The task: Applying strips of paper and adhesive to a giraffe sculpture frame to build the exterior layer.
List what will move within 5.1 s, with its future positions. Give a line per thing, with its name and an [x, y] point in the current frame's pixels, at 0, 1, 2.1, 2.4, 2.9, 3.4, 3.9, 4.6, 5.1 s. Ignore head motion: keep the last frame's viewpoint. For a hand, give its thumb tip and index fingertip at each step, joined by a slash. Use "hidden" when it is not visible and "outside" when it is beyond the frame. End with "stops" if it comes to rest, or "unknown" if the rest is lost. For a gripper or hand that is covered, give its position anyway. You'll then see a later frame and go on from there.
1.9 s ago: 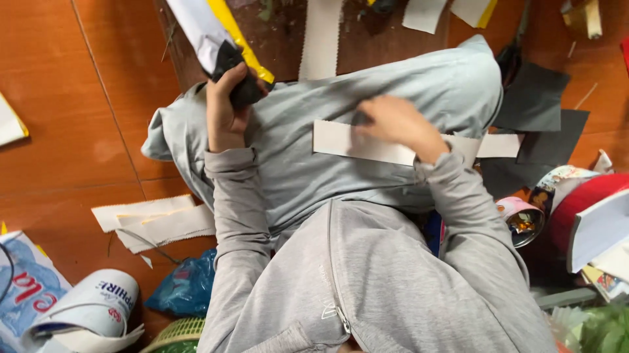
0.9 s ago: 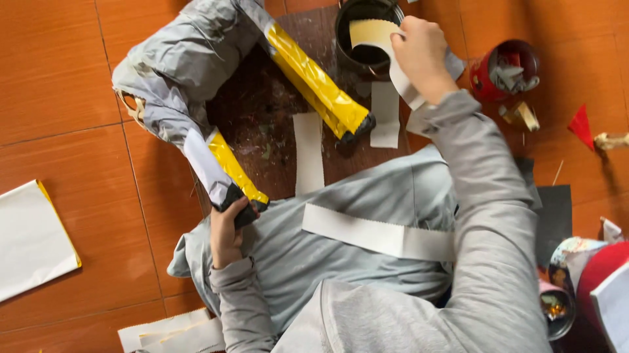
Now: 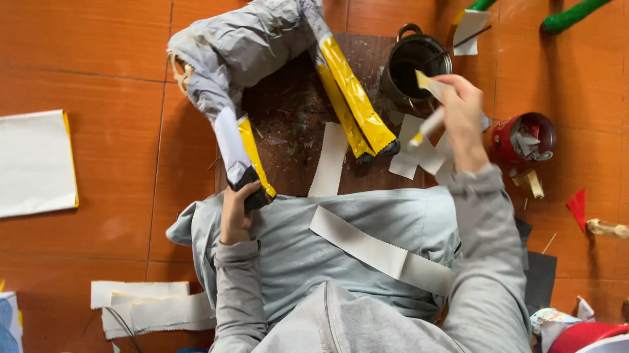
giraffe sculpture frame with yellow legs: [251, 59] [224, 118] [232, 121] [232, 121] [236, 124] [240, 122] stops
glossy yellow paper strip with white back: [430, 108] [231, 172] [266, 159] [271, 158] [275, 155] [282, 154] [258, 170] [260, 167] [169, 134]
left hand: [256, 181]/[256, 173] [215, 170]/[232, 154] [225, 172]/[235, 174] [234, 173]/[231, 166] [262, 168]/[260, 158] [264, 166]/[256, 159] [246, 168]/[254, 155] [244, 182]/[259, 182] [211, 123]/[205, 115]
right hand: [444, 89]/[432, 81] [246, 182]/[227, 176] [275, 162]/[272, 163] [276, 159]/[273, 159] [282, 158]/[283, 151] [261, 164]/[273, 142] [243, 157]/[241, 164] [248, 150]/[239, 145] [248, 151]/[258, 130]

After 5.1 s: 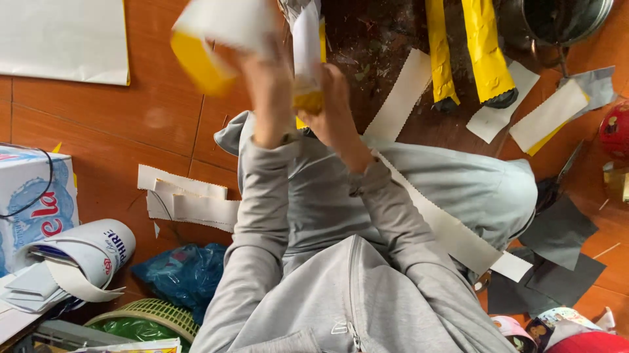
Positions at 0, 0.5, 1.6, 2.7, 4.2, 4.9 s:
giraffe sculpture frame with yellow legs: [307, 39] [306, 44] [301, 38] [281, 22] outside outside
glossy yellow paper strip with white back: [216, 39] [345, 65] [322, 82] [310, 66] [220, 7] [311, 43]
left hand: [267, 35]/[261, 22] [313, 90]/[302, 67] [327, 106]/[301, 73] [343, 49]/outside [240, 3]/outside [304, 61]/[276, 34]
right hand: [304, 83]/[320, 57] [333, 79]/[328, 73] [295, 58]/[287, 72] [334, 73]/[330, 55] [284, 45]/[287, 31] [321, 51]/[314, 57]

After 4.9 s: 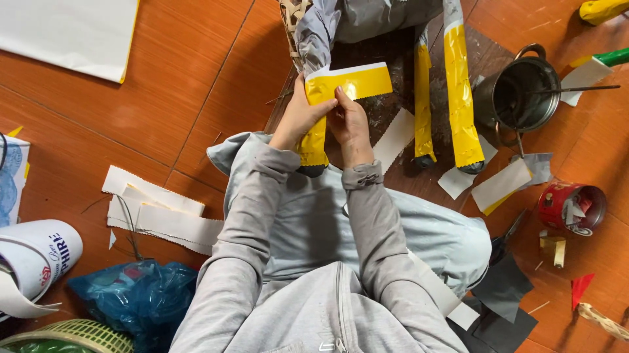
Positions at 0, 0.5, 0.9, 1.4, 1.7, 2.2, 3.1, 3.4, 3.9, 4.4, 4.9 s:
giraffe sculpture frame with yellow legs: [359, 24] [360, 23] [363, 23] [369, 21] [374, 18] [404, 10] [378, 27] stops
glossy yellow paper strip with white back: [339, 85] [316, 95] [302, 81] [322, 70] [325, 76] [328, 97] [314, 85] [316, 84] [319, 84] [320, 86] [333, 72]
thin glue applicator stick: [519, 140] [519, 140] [519, 140] [519, 140] [519, 140] [524, 141] [396, 110] [338, 96] [335, 85] [408, 111] [475, 134]
left hand: [334, 100]/[311, 69] [339, 106]/[316, 69] [307, 71]/[267, 42] [320, 66]/[308, 46] [314, 63]/[312, 45] [323, 64]/[317, 42] [296, 59]/[302, 42] [291, 64]/[301, 45] [290, 64]/[303, 46] [284, 60]/[306, 44] [322, 70]/[325, 51]
right hand: [344, 93]/[337, 97] [311, 64]/[315, 61] [323, 66]/[317, 60] [335, 95]/[322, 82] [469, 130]/[470, 127] [526, 159]/[527, 154] [466, 145]/[468, 126] [359, 129]/[356, 110] [360, 121]/[357, 103] [446, 162]/[454, 149] [515, 123]/[524, 110]

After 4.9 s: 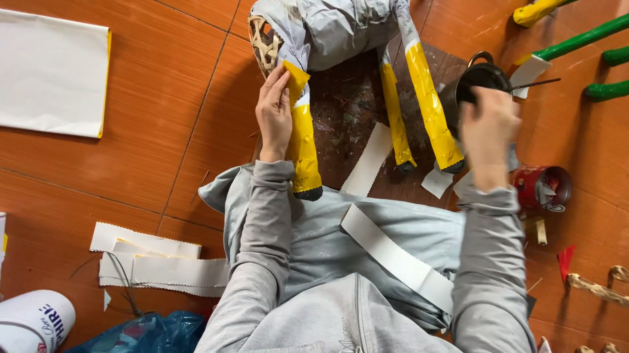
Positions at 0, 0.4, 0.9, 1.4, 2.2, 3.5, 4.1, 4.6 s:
giraffe sculpture frame with yellow legs: [329, 39] [324, 37] [320, 39] [320, 39] [327, 34] [384, 40] [333, 193] [333, 193]
glossy yellow paper strip with white back: [297, 88] [299, 87] [298, 102] [290, 94] [296, 100] [317, 191] [311, 218] [311, 218]
long white paper strip with zigzag edges: [403, 263] [403, 263] [403, 263] [403, 263] [403, 263] [403, 263] [430, 303] [414, 284]
thin glue applicator stick: [438, 122] [485, 130] [485, 130] [485, 130] [485, 130] hidden hidden hidden
left hand: [286, 88]/[286, 71] [286, 91]/[286, 70] [295, 92]/[291, 68] [278, 87]/[256, 64] [263, 104]/[262, 95] [294, 189]/[282, 143] [307, 243]/[307, 239] [320, 234]/[317, 222]
right hand: [470, 106]/[475, 93] [291, 81]/[302, 79] [298, 78]/[299, 85] [303, 73]/[301, 68] [310, 76]/[325, 61] [348, 191]/[354, 138] [337, 207]/[324, 198] [362, 247]/[367, 238]

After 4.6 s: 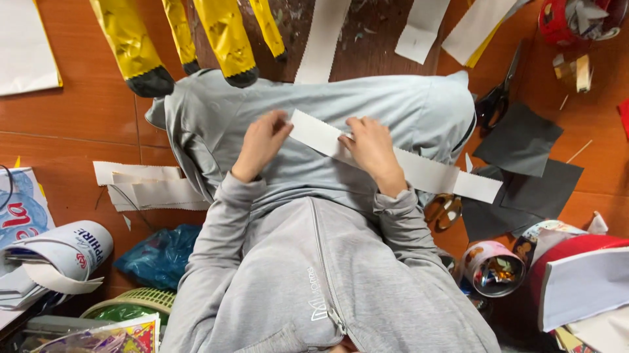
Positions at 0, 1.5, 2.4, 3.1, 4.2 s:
long white paper strip with zigzag edges: [403, 162] [322, 147] [317, 151] [318, 143] [326, 115]
left hand: [292, 129]/[287, 118] [235, 114]/[245, 109] [337, 144]/[334, 141] [330, 145]/[324, 134] [339, 90]/[343, 89]
right hand: [341, 136]/[346, 125] [359, 146]/[356, 131] [344, 139]/[344, 134] [343, 125]/[341, 134] [248, 231]/[231, 222]

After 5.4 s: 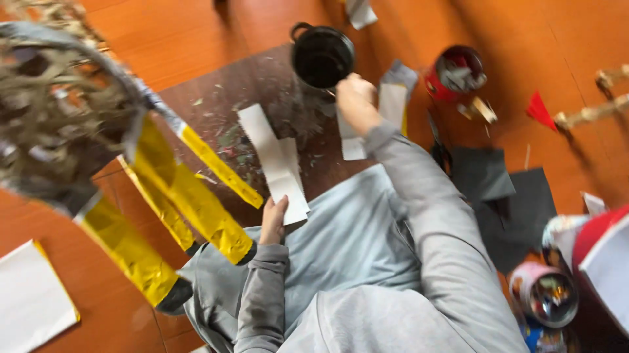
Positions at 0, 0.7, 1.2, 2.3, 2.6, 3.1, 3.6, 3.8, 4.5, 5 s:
long white paper strip with zigzag edges: [275, 165] [281, 151] [280, 154] [278, 158] [277, 158] [283, 158] [283, 161] [283, 160] [268, 184] [251, 195]
thin glue applicator stick: hidden [318, 89] [274, 129] [298, 220] [310, 217] [288, 156] [285, 137] [281, 137] [325, 98] [295, 144]
left hand: [286, 195]/[286, 190] [293, 192]/[287, 193] [290, 189]/[288, 193] [279, 185]/[289, 177] [277, 185]/[289, 176] [296, 202]/[312, 194] [296, 208]/[309, 201] [295, 207]/[309, 200] [288, 229]/[289, 216] [263, 218]/[262, 204]
right hand: [350, 94]/[350, 94] [337, 110]/[330, 115] [302, 144]/[290, 132] [340, 241]/[326, 226] [349, 239]/[336, 223] [325, 172]/[311, 161] [312, 152]/[301, 143] [307, 155]/[296, 147] [343, 101]/[331, 101] [270, 234]/[276, 230]

